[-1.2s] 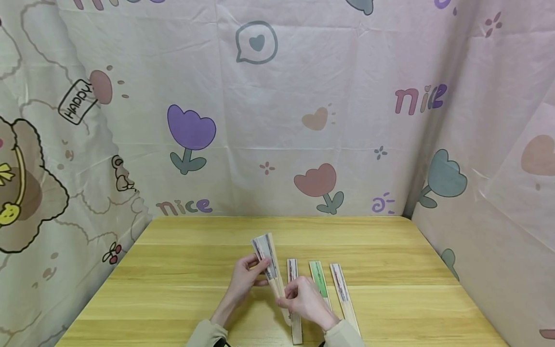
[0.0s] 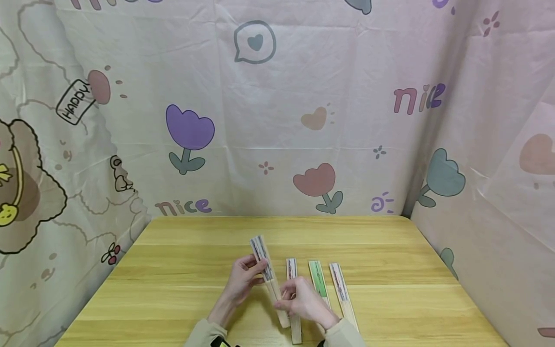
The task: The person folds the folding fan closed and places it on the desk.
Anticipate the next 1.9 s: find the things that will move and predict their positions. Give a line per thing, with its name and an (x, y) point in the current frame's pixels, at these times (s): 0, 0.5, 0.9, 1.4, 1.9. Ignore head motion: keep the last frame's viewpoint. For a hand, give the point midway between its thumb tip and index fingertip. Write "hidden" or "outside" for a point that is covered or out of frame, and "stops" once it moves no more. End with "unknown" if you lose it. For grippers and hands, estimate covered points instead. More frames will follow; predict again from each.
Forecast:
folding fan with white and purple patterned paper: (271, 280) (268, 282) (266, 287) (263, 289) (262, 293)
right hand: (271, 310) (266, 308) (265, 317) (260, 317) (260, 317)

